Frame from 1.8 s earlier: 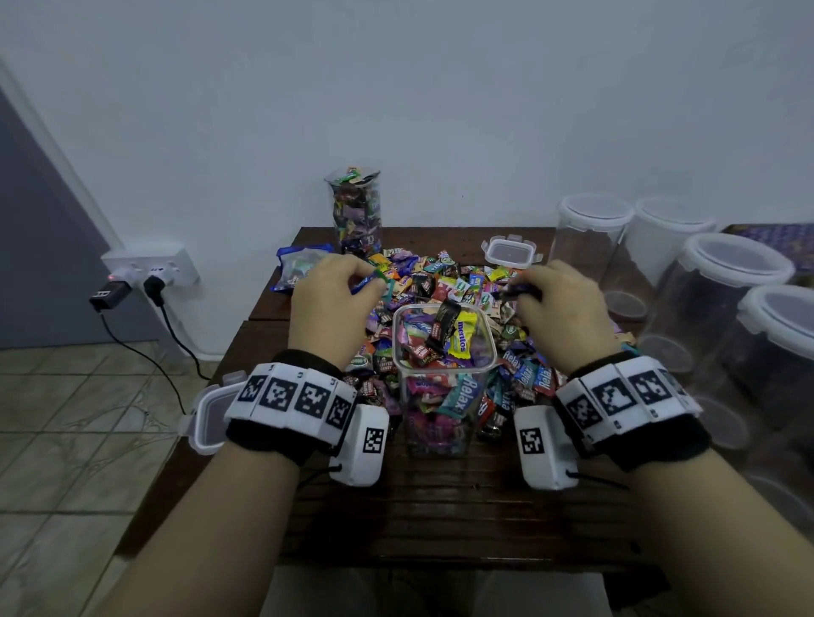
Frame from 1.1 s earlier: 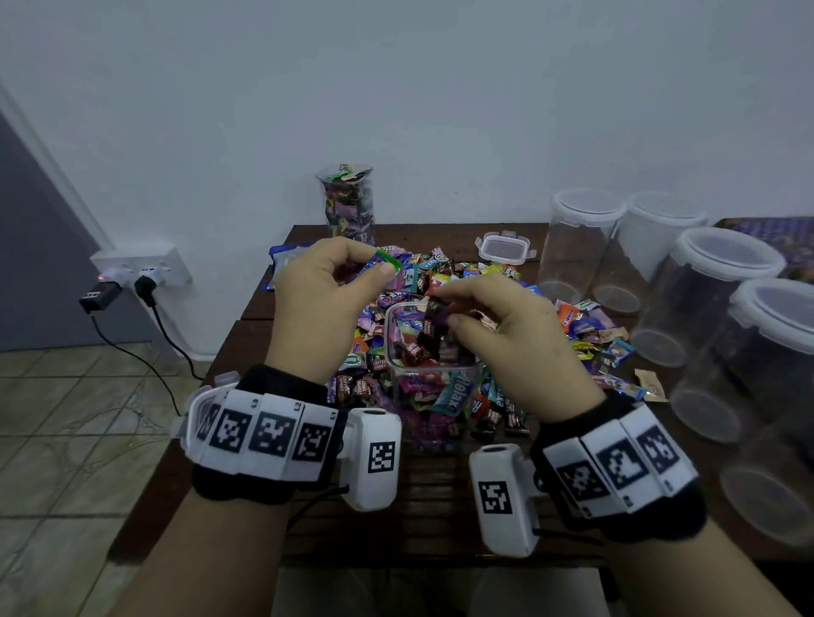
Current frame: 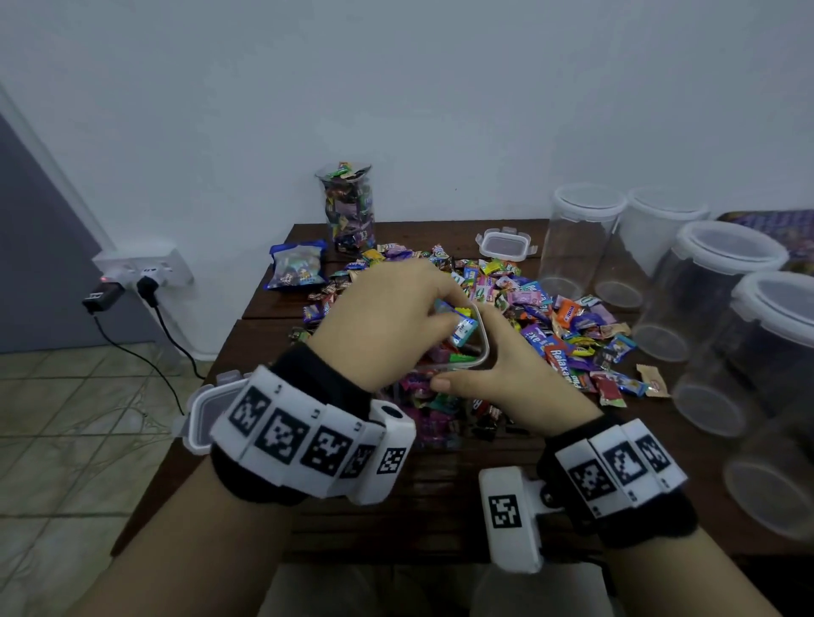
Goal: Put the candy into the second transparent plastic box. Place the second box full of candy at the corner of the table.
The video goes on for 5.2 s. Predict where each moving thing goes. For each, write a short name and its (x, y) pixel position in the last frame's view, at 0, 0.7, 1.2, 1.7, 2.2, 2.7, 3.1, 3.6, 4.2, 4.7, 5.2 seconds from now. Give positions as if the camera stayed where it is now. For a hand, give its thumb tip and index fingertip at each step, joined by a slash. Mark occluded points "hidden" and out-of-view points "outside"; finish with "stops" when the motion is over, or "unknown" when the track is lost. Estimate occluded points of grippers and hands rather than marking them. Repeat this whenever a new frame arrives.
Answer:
handful of wrapped candies: hidden hidden hidden hidden (363, 327) (375, 265) (382, 266) (421, 279) hidden hidden hidden
handful of wrapped candies: hidden hidden hidden hidden (500, 322) (450, 265) (436, 305) hidden hidden hidden hidden
left hand: (461, 306)/(473, 297) (375, 324)/(378, 302) (380, 381)/(381, 364) (363, 346)/(357, 358) (358, 326)/(362, 341) (382, 276)/(389, 277) (391, 265)/(402, 265) (436, 271)/(447, 275) (479, 368)/(446, 257) (474, 375)/(445, 257) (466, 380)/(415, 257)
right hand: (428, 380)/(438, 304) (475, 396)/(463, 314) (494, 396)/(469, 343) (501, 362)/(484, 351) (512, 321)/(491, 326) (460, 266)/(430, 254) (431, 306)/(410, 293) (424, 391)/(456, 276) (476, 379)/(449, 324) (472, 376)/(492, 330) (473, 380)/(495, 337)

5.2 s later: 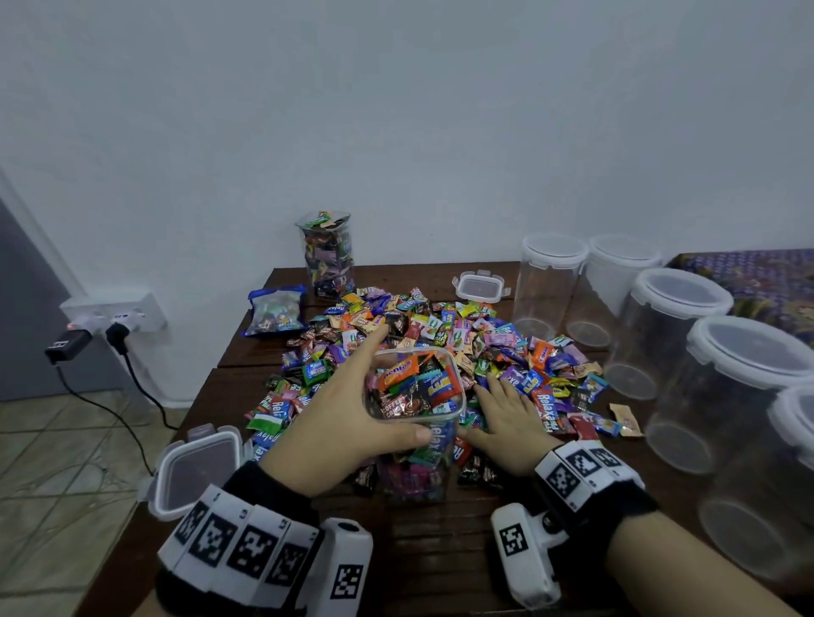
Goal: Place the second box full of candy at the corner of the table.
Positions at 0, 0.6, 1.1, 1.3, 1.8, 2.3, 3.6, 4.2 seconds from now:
clear square plastic box: (415, 422) (388, 275) (394, 245) (393, 248) (390, 243) (394, 246) (387, 243) (387, 243)
clear round plastic container: (546, 293) (546, 293) (546, 293) (546, 293) (546, 293) (546, 293) (535, 280) (493, 292)
round white-rimmed clip lid: (555, 249) (555, 249) (555, 249) (555, 249) (555, 249) (555, 249) (540, 235) (491, 225)
left hand: (445, 432)/(392, 309) (412, 253)/(343, 181) (410, 213)/(358, 177) (407, 217)/(360, 187) (405, 216)/(358, 192) (404, 226)/(359, 203) (560, 257)/(527, 228) (507, 270)/(472, 205)
right hand: (453, 425)/(474, 379) (453, 426)/(474, 377) (455, 429)/(473, 378) (450, 420)/(466, 374) (460, 412)/(469, 403) (483, 399)/(479, 405) (457, 406)/(479, 401) (454, 432)/(471, 376)

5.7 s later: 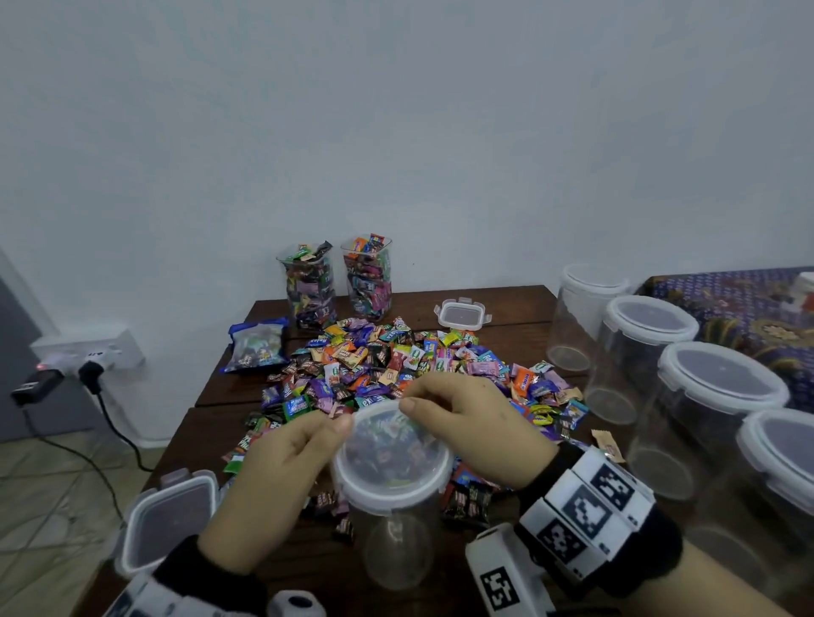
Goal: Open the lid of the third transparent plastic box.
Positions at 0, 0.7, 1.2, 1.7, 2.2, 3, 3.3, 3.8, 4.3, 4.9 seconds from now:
clear round plastic container: (396, 509) (393, 496) (395, 489) (397, 494) (399, 504) (397, 487) (400, 494) (397, 479) stops
round white-rimmed clip lid: (392, 454) (389, 440) (390, 431) (393, 437) (393, 446) (391, 431) (393, 438) (392, 423) stops
left hand: (356, 418)/(353, 454) (357, 400)/(350, 444) (363, 394)/(347, 432) (378, 382)/(333, 418) (368, 390)/(325, 417) (327, 409)/(332, 423) (376, 528)/(400, 426) (400, 508)/(415, 413) (409, 518)/(431, 417) (412, 516)/(428, 415)
right hand: (399, 396)/(397, 413) (388, 399)/(422, 412) (394, 398)/(409, 407) (388, 390)/(405, 409) (384, 408)/(388, 424) (410, 406)/(436, 412) (399, 392)/(395, 398) (412, 396)/(417, 380) (412, 401)/(432, 387) (418, 402)/(455, 435)

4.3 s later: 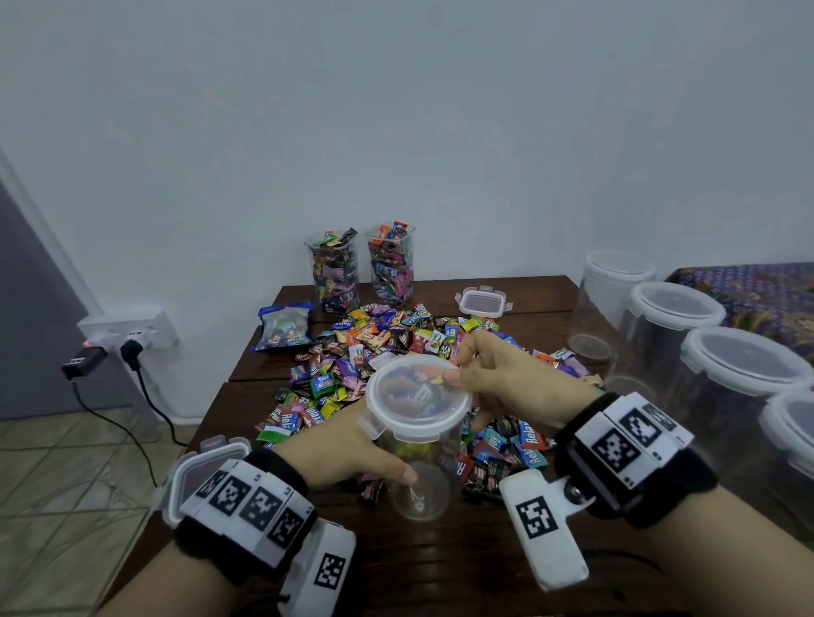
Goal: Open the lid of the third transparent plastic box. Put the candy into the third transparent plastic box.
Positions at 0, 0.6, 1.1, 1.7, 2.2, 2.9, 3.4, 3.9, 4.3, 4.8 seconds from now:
clear round plastic container: (418, 452) (419, 452) (419, 451) (421, 441) (421, 434) (425, 436) stops
round white-rimmed clip lid: (417, 394) (417, 392) (419, 391) (438, 327) (482, 300) (506, 321) (509, 318) stops
left hand: (432, 480)/(454, 390) (435, 476)/(452, 385) (423, 474)/(438, 386) (427, 474)/(422, 383) (422, 469)/(422, 380) (419, 473)/(417, 381) (365, 375)/(358, 333) (390, 398)/(378, 339) (363, 376)/(359, 374) (362, 353)/(349, 351)
right hand: (436, 375)/(455, 363) (442, 374)/(477, 406) (421, 398)/(428, 359) (425, 352)/(439, 300) (465, 317)/(497, 290) (484, 313)/(508, 300) (432, 337)/(446, 306) (434, 372)/(428, 328) (445, 360)/(438, 342) (451, 349)/(447, 346)

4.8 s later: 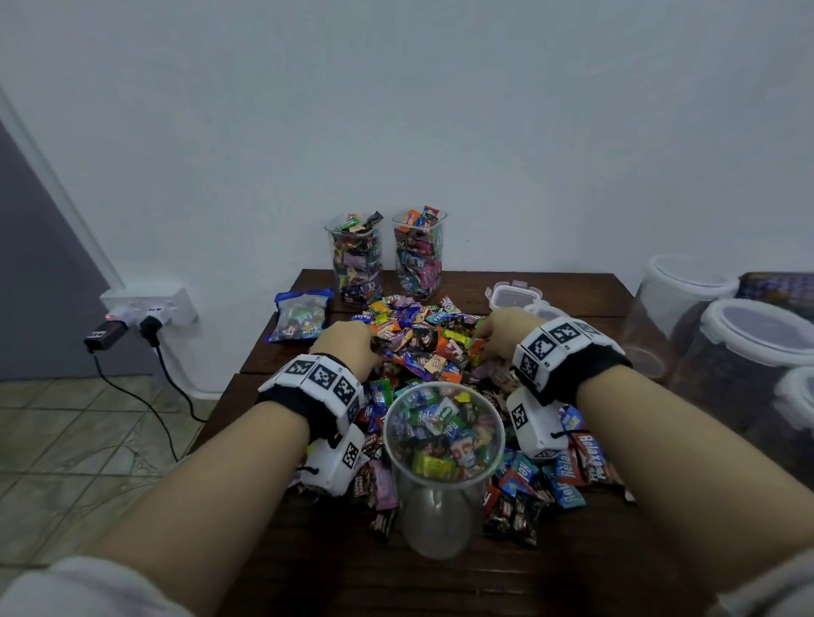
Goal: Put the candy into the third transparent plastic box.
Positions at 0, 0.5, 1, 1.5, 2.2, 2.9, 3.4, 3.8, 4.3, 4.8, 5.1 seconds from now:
handful of wrapped candies: (378, 341) (389, 315) (404, 314) (409, 324) (448, 381) hidden hidden hidden hidden hidden hidden
handful of wrapped candies: (481, 341) (485, 322) (473, 346) (461, 418) hidden hidden hidden hidden hidden hidden hidden
handful of wrapped candies: hidden hidden hidden hidden hidden hidden hidden hidden hidden (388, 384) (382, 348)
handful of wrapped candies: hidden hidden hidden hidden hidden hidden hidden hidden hidden (504, 399) (516, 379)
left hand: (381, 355)/(367, 351) (400, 328)/(383, 335) (427, 330)/(413, 331) (436, 341)/(425, 341) (476, 413)/(475, 405) (449, 367)/(464, 373) (401, 466)/(415, 377) unknown
right hand: (480, 358)/(475, 353) (481, 322)/(468, 308) (472, 350)/(448, 343) (457, 415)/(420, 389) (434, 500)/(440, 388) (443, 498)/(446, 397) (490, 503)/(462, 388) (485, 482)/(453, 406) (480, 425)/(477, 429) (499, 409)/(487, 416) (510, 382)/(500, 390)

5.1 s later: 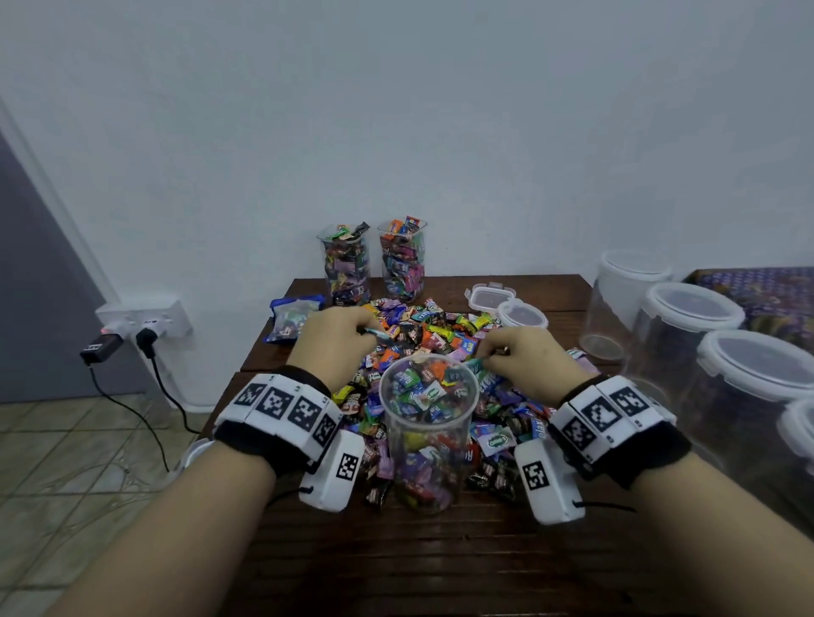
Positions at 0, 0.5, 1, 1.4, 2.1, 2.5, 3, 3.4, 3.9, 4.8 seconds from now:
handful of wrapped candies: (374, 332) (380, 315) (384, 316) (407, 318) (423, 362) hidden hidden hidden hidden hidden
handful of wrapped candies: (490, 354) (453, 336) (443, 378) hidden hidden hidden hidden hidden hidden hidden
handful of wrapped candies: hidden hidden hidden hidden hidden hidden hidden hidden (383, 360) (374, 310)
handful of wrapped candies: hidden hidden hidden hidden hidden hidden hidden hidden (471, 366) (460, 324)
left hand: (370, 334)/(384, 337) (378, 318)/(395, 319) (381, 319)/(401, 319) (411, 320)/(431, 320) (421, 353)/(455, 351) (375, 332)/(391, 318) (400, 412)/(411, 363) (395, 397)/(392, 389) (382, 378)/(372, 381) (389, 323)/(379, 330)
right hand: (485, 357)/(476, 364) (463, 321)/(455, 330) (445, 378)/(424, 382) (426, 444)/(456, 337) (422, 448)/(432, 361) (465, 469)/(449, 381) (467, 431)/(444, 348) (465, 406)/(441, 366) (478, 372)/(461, 375) (458, 323)/(447, 324)

